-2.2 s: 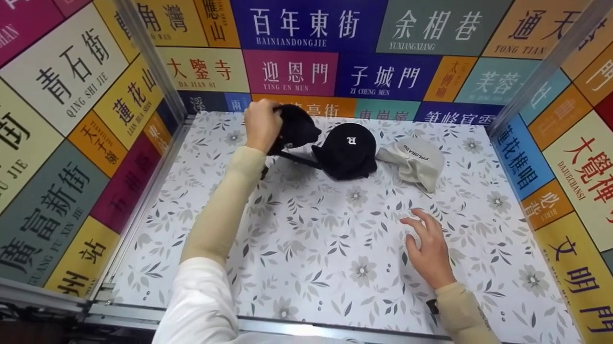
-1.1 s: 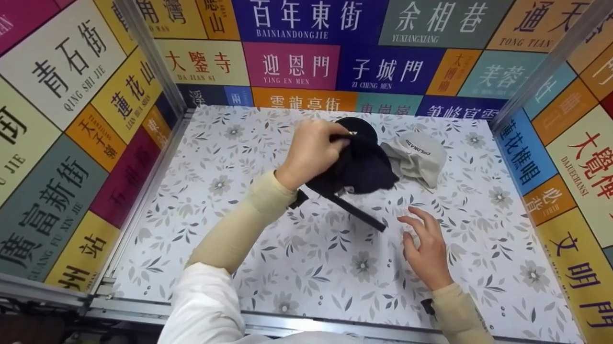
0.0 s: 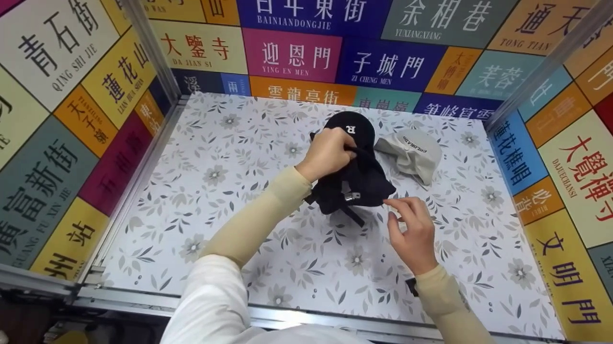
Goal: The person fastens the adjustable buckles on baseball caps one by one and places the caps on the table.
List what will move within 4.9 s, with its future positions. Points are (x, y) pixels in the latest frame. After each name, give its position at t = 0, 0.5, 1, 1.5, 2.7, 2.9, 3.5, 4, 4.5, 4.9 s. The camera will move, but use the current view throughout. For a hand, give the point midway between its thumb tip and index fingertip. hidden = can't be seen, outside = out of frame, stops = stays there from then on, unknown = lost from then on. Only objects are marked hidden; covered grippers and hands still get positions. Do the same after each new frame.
dark navy baseball cap: (356, 184) (353, 182) (354, 179) (353, 177) (342, 174) (343, 172) (346, 172) stops
left hand: (362, 147) (362, 146) (364, 145) (365, 142) (364, 201) (359, 200) (349, 198) (348, 196) (353, 185) (351, 181)
right hand: (393, 202) (357, 186) (357, 188) (365, 181) (382, 172) (382, 174) stops

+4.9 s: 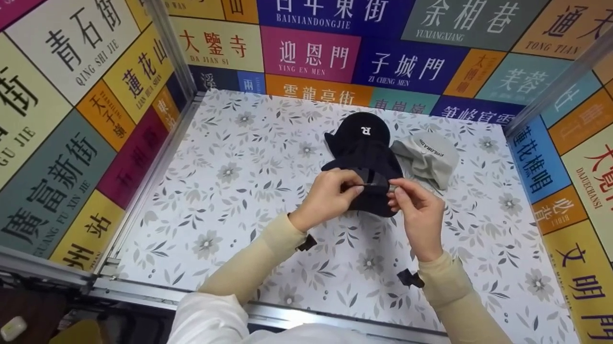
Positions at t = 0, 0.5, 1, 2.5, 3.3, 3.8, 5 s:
left hand: (368, 184) (368, 184) (368, 184) (377, 191) stops
right hand: (399, 182) (395, 184) (393, 183) (387, 187) (385, 190) (383, 191) (388, 189)

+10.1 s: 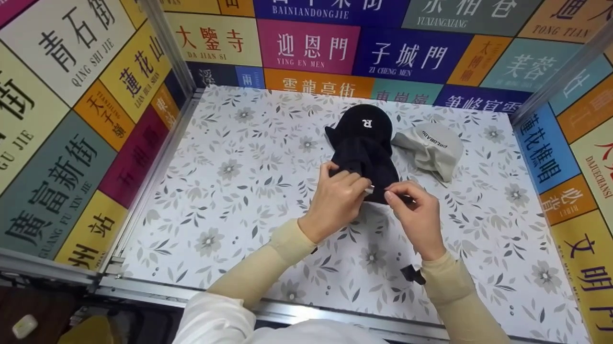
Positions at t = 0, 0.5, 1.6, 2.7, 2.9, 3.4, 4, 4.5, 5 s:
dark navy baseball cap: (365, 168) (365, 167) (365, 168) (364, 170) (363, 170) (364, 170) (365, 170) (364, 172) (369, 186)
left hand: (372, 182) (377, 185) (374, 185) (383, 189) (383, 187) (384, 185) stops

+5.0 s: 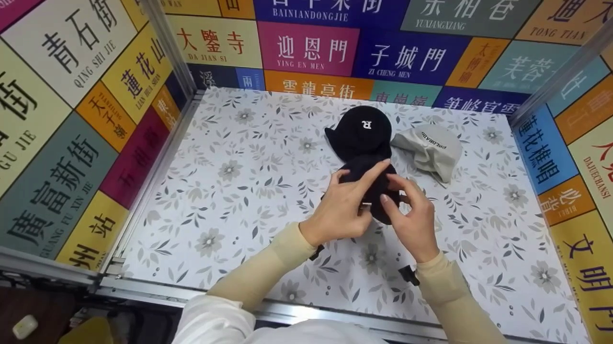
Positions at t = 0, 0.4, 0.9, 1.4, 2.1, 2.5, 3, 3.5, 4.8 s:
dark navy baseball cap: (369, 185) (364, 190) (368, 191) (368, 191) (363, 187) (357, 161) (363, 118) (362, 102) (319, 98)
left hand: (381, 180) (380, 180) (372, 180) (374, 167) (369, 150) (366, 113) (368, 75) (368, 55) (324, 61)
right hand: (390, 183) (376, 198) (377, 200) (385, 194) (388, 195) (393, 197) (401, 199) stops

